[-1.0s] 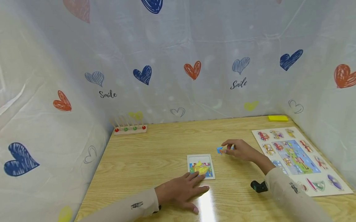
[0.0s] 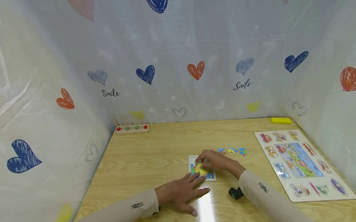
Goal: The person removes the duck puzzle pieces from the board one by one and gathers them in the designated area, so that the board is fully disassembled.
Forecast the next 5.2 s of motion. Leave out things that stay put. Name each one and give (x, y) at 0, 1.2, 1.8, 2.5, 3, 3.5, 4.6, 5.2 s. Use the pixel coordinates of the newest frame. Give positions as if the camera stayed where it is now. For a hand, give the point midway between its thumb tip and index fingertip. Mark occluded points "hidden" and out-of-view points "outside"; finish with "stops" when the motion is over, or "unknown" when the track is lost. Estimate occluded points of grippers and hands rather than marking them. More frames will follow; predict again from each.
blue, green and orange puzzle piece: (193, 166) (193, 166) (194, 165) (204, 160) (208, 158) (213, 158) (219, 160) (224, 162)
right hand: (197, 166) (196, 168) (193, 165) (204, 161) (209, 161) (213, 160) (219, 159) (224, 161)

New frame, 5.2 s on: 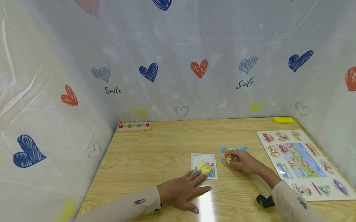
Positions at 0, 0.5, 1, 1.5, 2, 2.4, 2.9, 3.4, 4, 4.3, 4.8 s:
right hand: (225, 160) (225, 162) (226, 162) (227, 163) (227, 163) (227, 163) (221, 161) (209, 163) (204, 163) stops

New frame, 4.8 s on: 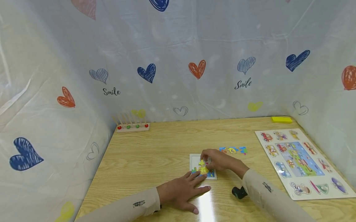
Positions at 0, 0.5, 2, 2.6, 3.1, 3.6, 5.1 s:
yellow duck body puzzle piece: (202, 164) (202, 164) (202, 163) (205, 160) (208, 159) (212, 159) (229, 160)
right hand: (202, 164) (201, 164) (199, 164) (203, 162) (207, 159) (211, 159) (229, 160)

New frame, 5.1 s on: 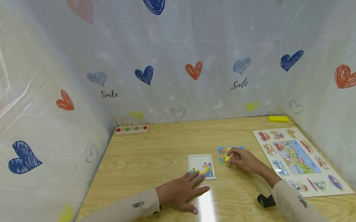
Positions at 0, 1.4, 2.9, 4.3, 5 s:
right hand: (227, 160) (232, 162) (224, 159) (205, 168) (205, 168)

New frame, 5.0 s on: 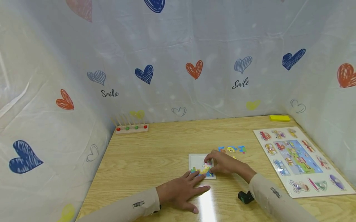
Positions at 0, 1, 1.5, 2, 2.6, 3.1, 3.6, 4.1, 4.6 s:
pink and yellow puzzle piece: (207, 165) (207, 165) (207, 165) (207, 165) (207, 165) (207, 165) (207, 165) (211, 165) (216, 165)
right hand: (206, 168) (205, 166) (205, 166) (205, 167) (205, 166) (205, 167) (204, 162) (209, 163) (213, 162)

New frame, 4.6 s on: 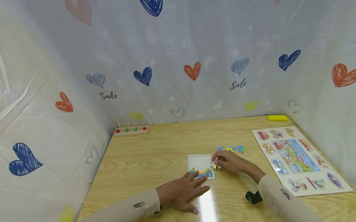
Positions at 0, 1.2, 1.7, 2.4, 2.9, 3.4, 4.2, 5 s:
pink and yellow puzzle piece: (215, 165) (239, 159) (244, 159) stops
right hand: (212, 162) (235, 161) (242, 159) stops

